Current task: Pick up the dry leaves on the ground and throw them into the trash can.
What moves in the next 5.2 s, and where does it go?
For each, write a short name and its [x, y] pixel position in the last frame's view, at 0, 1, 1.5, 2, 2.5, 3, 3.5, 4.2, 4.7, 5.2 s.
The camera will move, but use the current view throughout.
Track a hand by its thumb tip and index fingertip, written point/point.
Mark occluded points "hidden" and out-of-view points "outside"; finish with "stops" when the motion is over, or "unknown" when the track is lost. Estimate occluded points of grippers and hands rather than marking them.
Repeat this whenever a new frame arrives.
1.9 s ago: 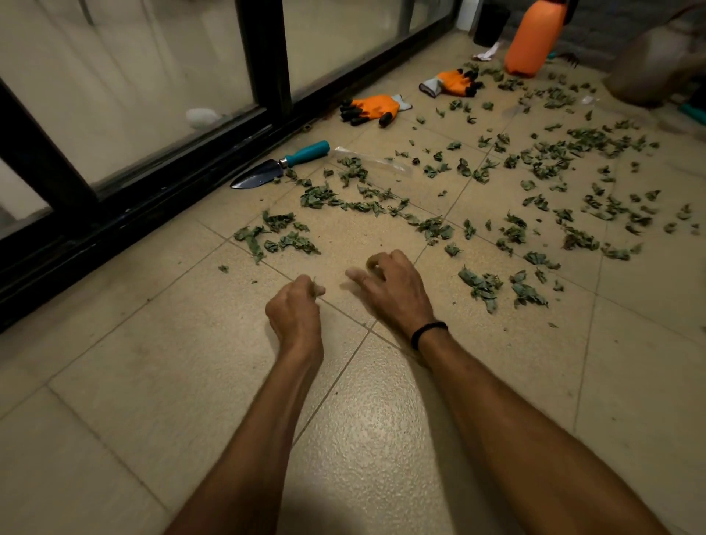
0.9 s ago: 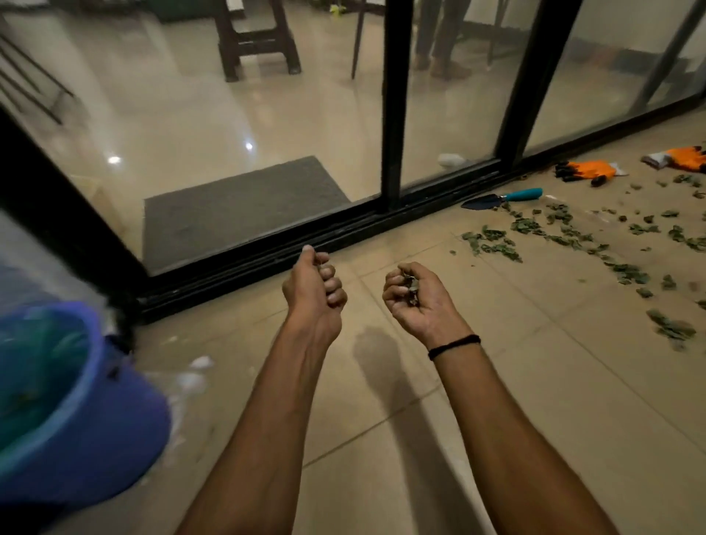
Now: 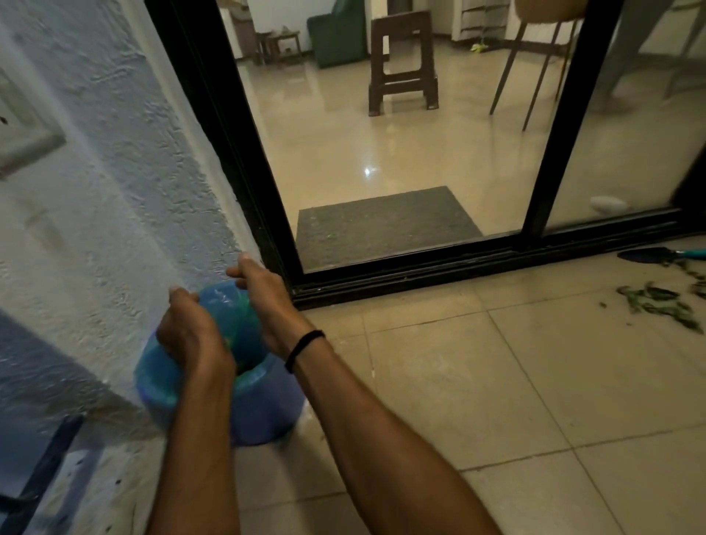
handful of dry green leaves: [633, 297] [633, 297] [633, 297] [633, 297] [633, 297] [630, 294] [621, 305] hidden hidden hidden
handful of dry green leaves: [670, 303] [670, 303] [670, 303] [670, 303] [670, 303] [670, 303] [670, 303] [689, 304] [680, 302] hidden
left hand: [176, 291]/[210, 302] [416, 238]/[426, 247] [648, 184]/[630, 195] outside/[699, 215] [618, 288]/[600, 279] [646, 302]/[618, 290] [623, 304]/[626, 300] [628, 287]/[619, 289] [645, 297]/[650, 284] [650, 287]/[641, 299]
right hand: [240, 260]/[223, 278] [481, 253]/[473, 256] [690, 202]/[673, 216] outside outside [688, 318]/[691, 321] outside [705, 303]/[699, 298] outside/[697, 296] [695, 288]/[683, 293]

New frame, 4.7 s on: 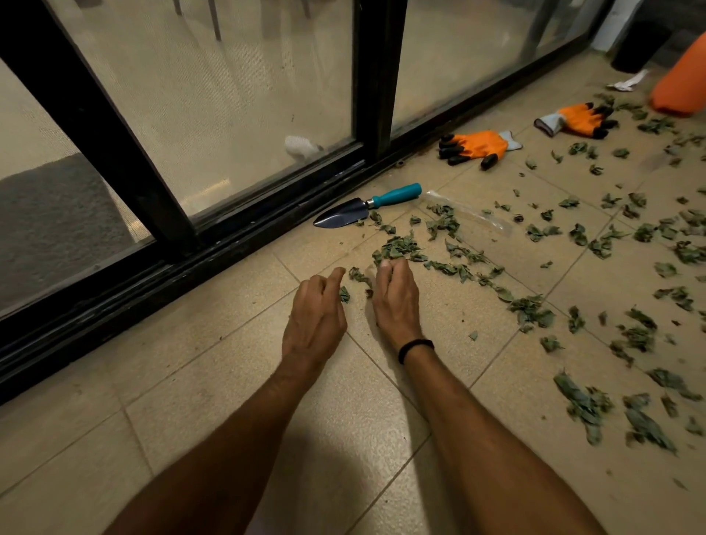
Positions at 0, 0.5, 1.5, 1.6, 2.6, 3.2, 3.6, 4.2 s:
handful of dry green leaves: [370, 285] hidden hidden hidden hidden [355, 308] [350, 310] [348, 299]
left hand: [335, 292]/[336, 271] [331, 282]/[330, 296] [318, 282]/[319, 283] [311, 282]/[314, 282] [280, 321]/[288, 325] [302, 324]/[298, 320] [263, 319]/[275, 322] [254, 327]/[264, 352]
right hand: [386, 264]/[381, 274] [379, 263]/[372, 268] [359, 291]/[376, 291] [370, 287]/[380, 292] [356, 305]/[354, 304] [348, 298]/[347, 307] [337, 307]/[334, 307] [334, 296]/[330, 305]

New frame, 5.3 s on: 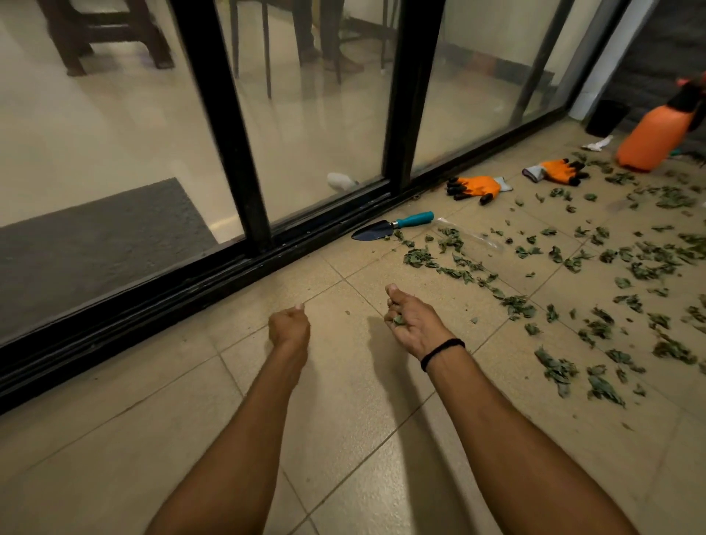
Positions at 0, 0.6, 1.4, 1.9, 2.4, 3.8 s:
handful of dry green leaves: [397, 318] [65, 344] hidden hidden hidden hidden
left hand: [294, 306]/[302, 313] outside unknown
right hand: [382, 291]/[380, 292] [1, 314]/outside unknown

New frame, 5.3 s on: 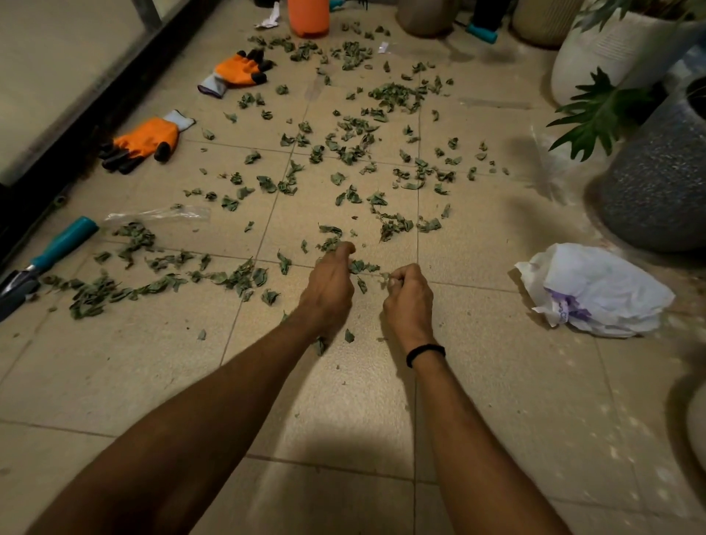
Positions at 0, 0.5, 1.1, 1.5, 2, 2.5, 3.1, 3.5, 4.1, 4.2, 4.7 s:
handful of dry green leaves: hidden hidden [316, 280] [317, 293] [317, 311] [288, 335] hidden hidden [293, 339] [282, 328] [308, 344]
handful of dry green leaves: [390, 281] hidden hidden hidden [407, 339] [315, 331] hidden hidden [418, 335] [427, 343] [432, 338]
left hand: [342, 274]/[352, 255] [338, 259]/[343, 264] [313, 261]/[323, 278] [366, 337]/[350, 324] [308, 293]/[320, 306] [268, 302]/[275, 318] [288, 322]/[284, 334] [266, 337]/[262, 320] [291, 328]/[293, 336] [283, 320]/[286, 327] [310, 312]/[310, 331]
right hand: [399, 282]/[393, 277] [388, 270]/[386, 273] [386, 280]/[381, 281] [405, 294]/[400, 308] [413, 303]/[403, 312] [326, 319]/[332, 325] [337, 311]/[338, 303] [337, 299]/[344, 309] [419, 320]/[418, 322] [426, 328]/[430, 329] [425, 323]/[428, 315]

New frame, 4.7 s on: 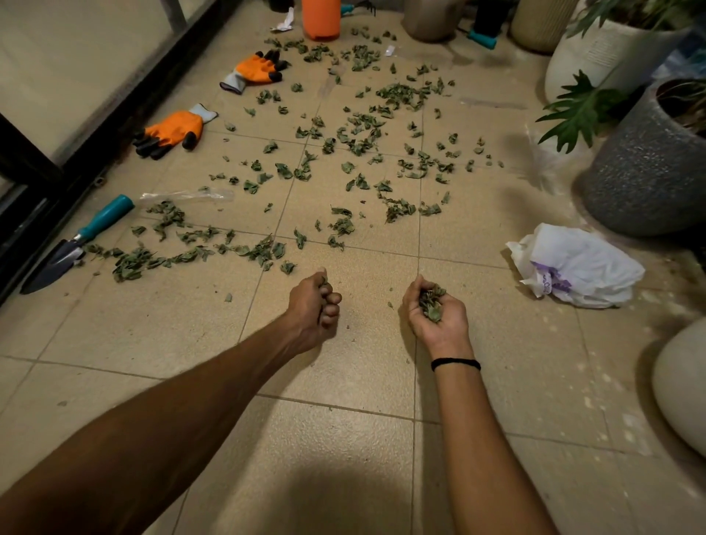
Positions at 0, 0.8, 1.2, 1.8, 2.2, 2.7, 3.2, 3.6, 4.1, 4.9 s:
handful of dry green leaves: [431, 303] [439, 307] [443, 309] [442, 349] [425, 350] [401, 351] [83, 481] hidden hidden hidden
left hand: [325, 277]/[326, 291] [342, 282]/[337, 304] [357, 281]/[351, 283] [397, 288]/[390, 294] [369, 287]/[367, 300] [315, 302]/[319, 301] outside unknown
right hand: [425, 290]/[428, 282] [391, 303]/[389, 304] [446, 290]/[445, 288] [423, 336]/[417, 346] [409, 364]/[407, 357] [399, 316]/[401, 318] [11, 450]/outside unknown

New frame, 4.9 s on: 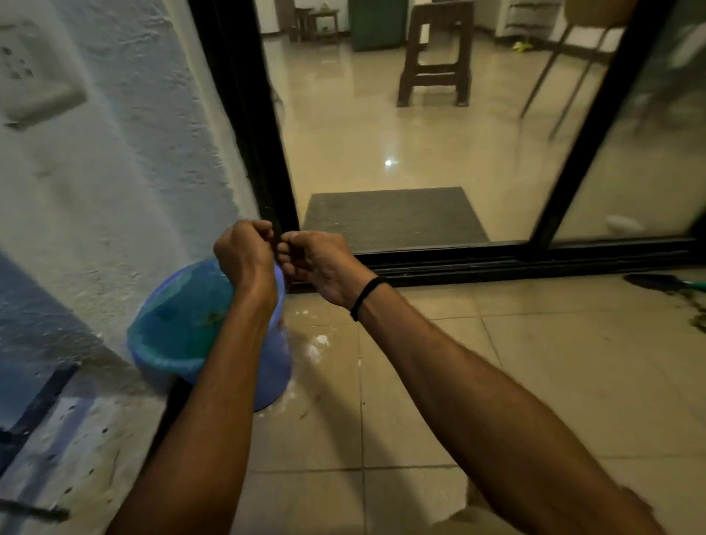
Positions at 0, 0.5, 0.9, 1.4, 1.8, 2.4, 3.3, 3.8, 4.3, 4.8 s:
left hand: [256, 229]/[275, 227] [609, 200]/[620, 215] [693, 479]/[682, 470] outside outside outside/[704, 292] outside outside outside outside
right hand: [289, 240]/[281, 243] [668, 236]/[669, 239] outside outside outside outside outside outside outside outside

